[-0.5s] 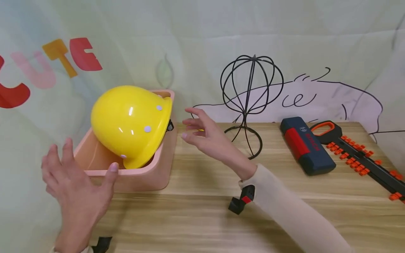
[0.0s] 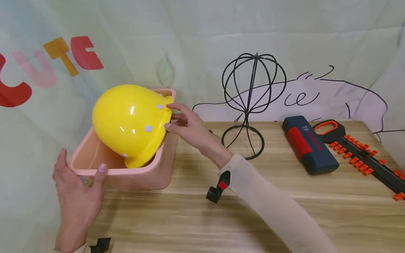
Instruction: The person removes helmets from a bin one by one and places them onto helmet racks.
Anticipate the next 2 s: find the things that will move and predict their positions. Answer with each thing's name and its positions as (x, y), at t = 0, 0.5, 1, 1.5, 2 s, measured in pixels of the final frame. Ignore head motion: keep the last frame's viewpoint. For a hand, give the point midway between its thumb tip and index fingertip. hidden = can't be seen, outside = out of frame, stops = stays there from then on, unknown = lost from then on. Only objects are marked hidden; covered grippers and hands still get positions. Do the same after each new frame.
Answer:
yellow hard hat: (132, 125) (132, 125) (132, 127) (127, 107) (160, 71)
right hand: (158, 116) (155, 113) (155, 111) (164, 100) (204, 80)

